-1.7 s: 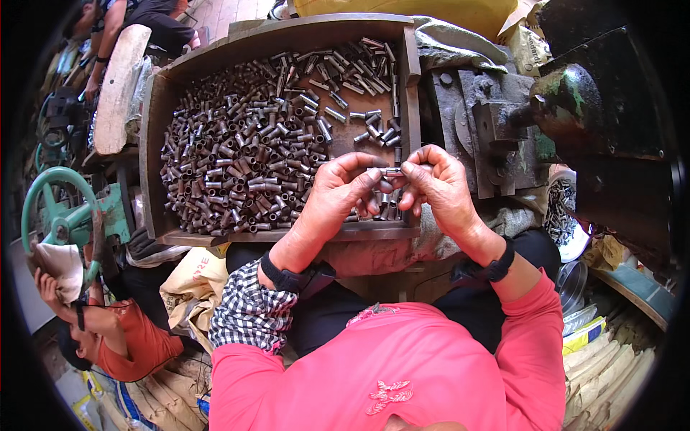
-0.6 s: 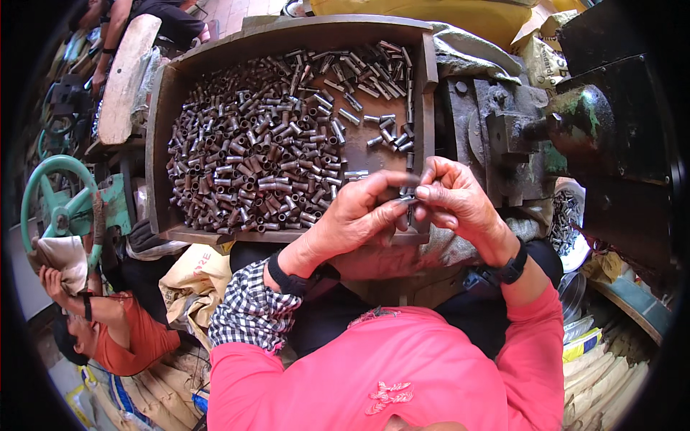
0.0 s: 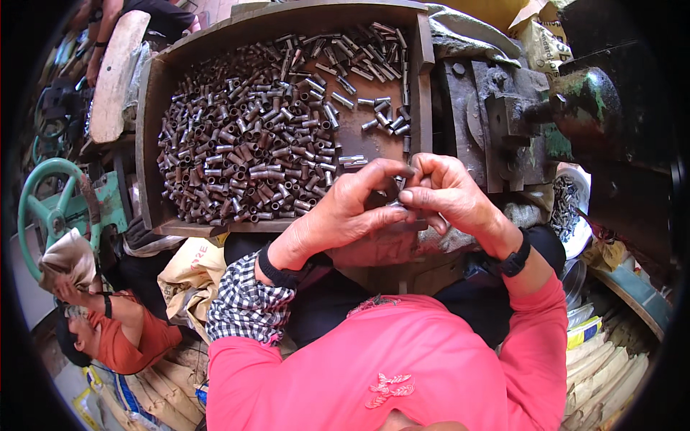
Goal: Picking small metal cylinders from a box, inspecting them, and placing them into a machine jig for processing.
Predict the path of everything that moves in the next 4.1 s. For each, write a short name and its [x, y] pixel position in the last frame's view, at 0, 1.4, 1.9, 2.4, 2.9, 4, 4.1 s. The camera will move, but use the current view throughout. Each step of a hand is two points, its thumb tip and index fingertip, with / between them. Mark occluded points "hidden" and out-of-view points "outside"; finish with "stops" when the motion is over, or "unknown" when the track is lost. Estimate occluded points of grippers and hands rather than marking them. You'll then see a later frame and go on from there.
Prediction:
shiny metal cylinder: [400, 200] [407, 191] [398, 239] [386, 259] [371, 269] [447, 246] [452, 244]
dark hollow metal sleeve: hidden hidden [360, 235] [351, 251] [335, 262] [420, 229] [427, 224]
left hand: [400, 205]/[404, 169] [330, 164]/[334, 163] [352, 228]/[358, 219] [363, 260]/[366, 253] [349, 268]/[356, 264] [434, 241]/[436, 238] [441, 235]/[443, 232]
right hand: [405, 187]/[411, 187] [427, 196]/[422, 187] [419, 233]/[413, 233] [412, 248]/[403, 253] [395, 266]/[391, 267] [464, 246]/[460, 249] [475, 246]/[473, 243]

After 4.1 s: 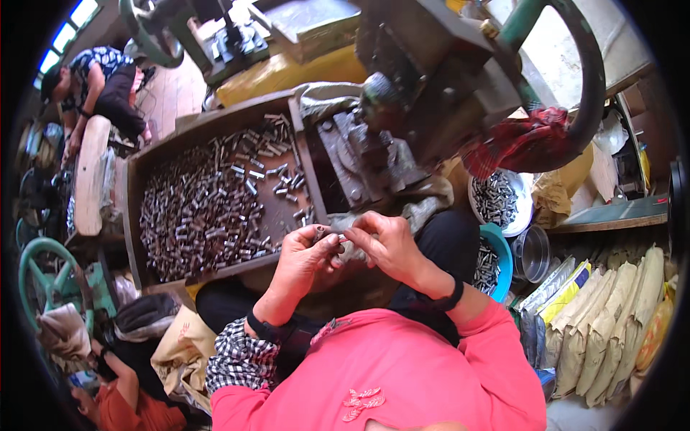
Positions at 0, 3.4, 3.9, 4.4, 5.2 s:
left hand: [332, 234]/[337, 234] [296, 194]/[292, 179] [299, 219]/[298, 215] [302, 220]/[301, 214] [296, 212]/[292, 205]

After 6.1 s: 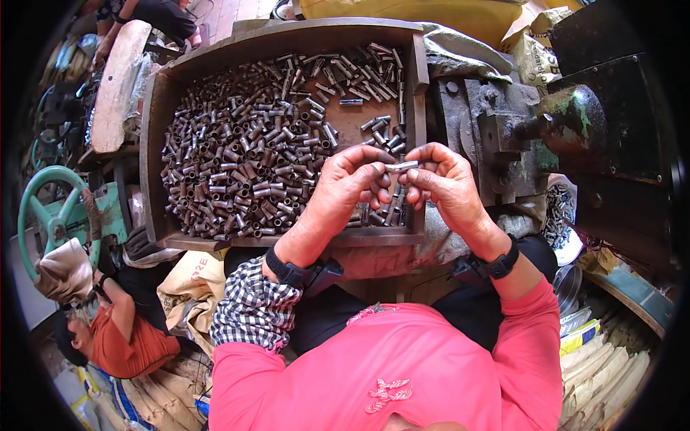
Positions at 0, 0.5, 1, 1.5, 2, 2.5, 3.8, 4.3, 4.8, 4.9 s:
shiny metal cylinder: [408, 166] [401, 163] [398, 165] [397, 170] [393, 190] [293, 133] hidden [366, 157] [359, 153] [360, 153]
left hand: [381, 166]/[389, 161] [378, 162]/[385, 157] [379, 161]/[385, 160] [379, 162]/[385, 165] [395, 194]/[399, 170] [283, 139]/[290, 126] [349, 164]/[350, 159] [374, 168]/[375, 160] [369, 159]/[376, 155] [371, 159]/[377, 155]
right hand: [418, 161]/[411, 159] [418, 159]/[412, 166] [418, 161]/[413, 167] [413, 169]/[411, 171] [403, 183]/[406, 193] [336, 130]/[346, 126] [409, 164]/[408, 160] [411, 155]/[409, 157] stops

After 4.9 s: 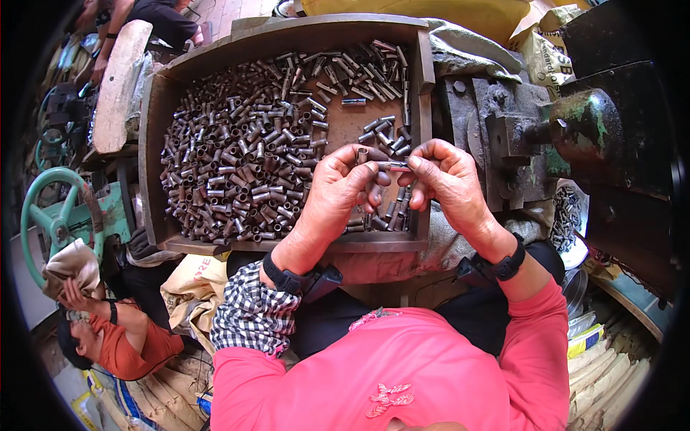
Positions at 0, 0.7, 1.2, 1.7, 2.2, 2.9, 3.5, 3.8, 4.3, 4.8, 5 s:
shiny metal cylinder: [362, 156] [374, 167] [361, 157] [369, 164] [348, 154] [320, 142] [337, 145] [345, 147] [360, 149] stops
shiny metal cylinder: [399, 167] [401, 170] [410, 166] [405, 172] [401, 185] [331, 143] [347, 146] [356, 147] [371, 150] stops
shiny metal cylinder: hidden hidden hidden hidden hidden hidden hidden [420, 152] [405, 165] stops
left hand: [373, 162]/[380, 158] [386, 174]/[396, 167] [371, 163]/[382, 159] [382, 171]/[390, 165] [399, 201]/[405, 166] [334, 150]/[337, 137] [369, 169]/[372, 159] [384, 172]/[382, 155] [378, 159]/[383, 151] stops
right hand: [417, 159]/[413, 161] [421, 161]/[426, 164] [429, 158]/[429, 160] [424, 164]/[417, 165] [419, 174]/[422, 177] [369, 114]/[365, 105] [408, 175]/[412, 160] [419, 156]/[416, 150] [421, 153]/[421, 153] stops

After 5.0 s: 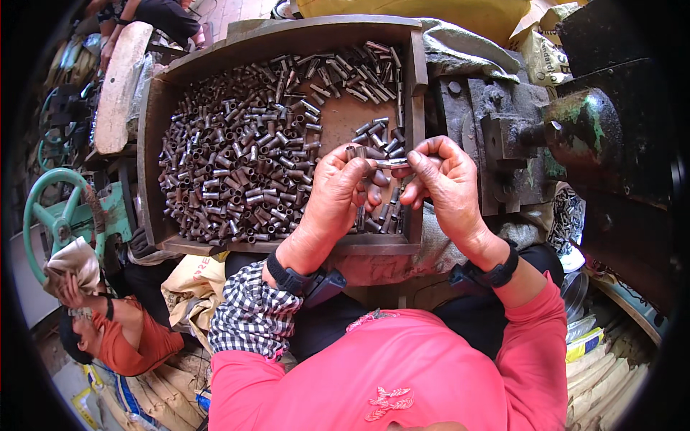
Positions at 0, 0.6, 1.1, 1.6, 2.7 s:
shiny metal cylinder: [351, 153] [360, 168] [353, 165] hidden hidden
shiny metal cylinder: [398, 163] [394, 176] [390, 176] [463, 164] [479, 139]
left hand: [370, 159]/[376, 156] [384, 173]/[386, 170] [371, 173]/[373, 169] [455, 166]/[451, 158] [484, 139]/[478, 135]
right hand: [416, 155]/[416, 157] [410, 161]/[413, 165] [438, 209]/[448, 190] [651, 253]/[662, 248] unknown

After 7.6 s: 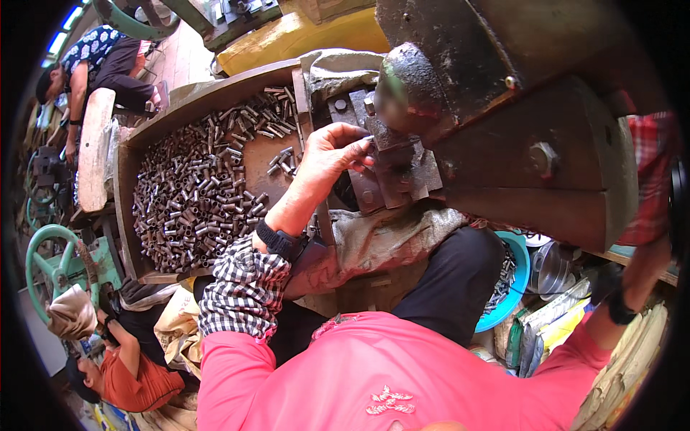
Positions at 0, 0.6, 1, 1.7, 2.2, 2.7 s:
green press handwheel with red plaid cloth: hidden [645, 184] outside outside outside hidden
shiny metal cylinder: hidden hidden hidden hidden [287, 176] [292, 189]
thin metal pin: hidden hidden hidden hidden [251, 183] [277, 191]
left hand: [368, 141]/[368, 138] [298, 181]/[296, 170] [299, 204]/[302, 197] [283, 211]/[272, 201] [248, 187]/[249, 181] [269, 192]/[277, 185]

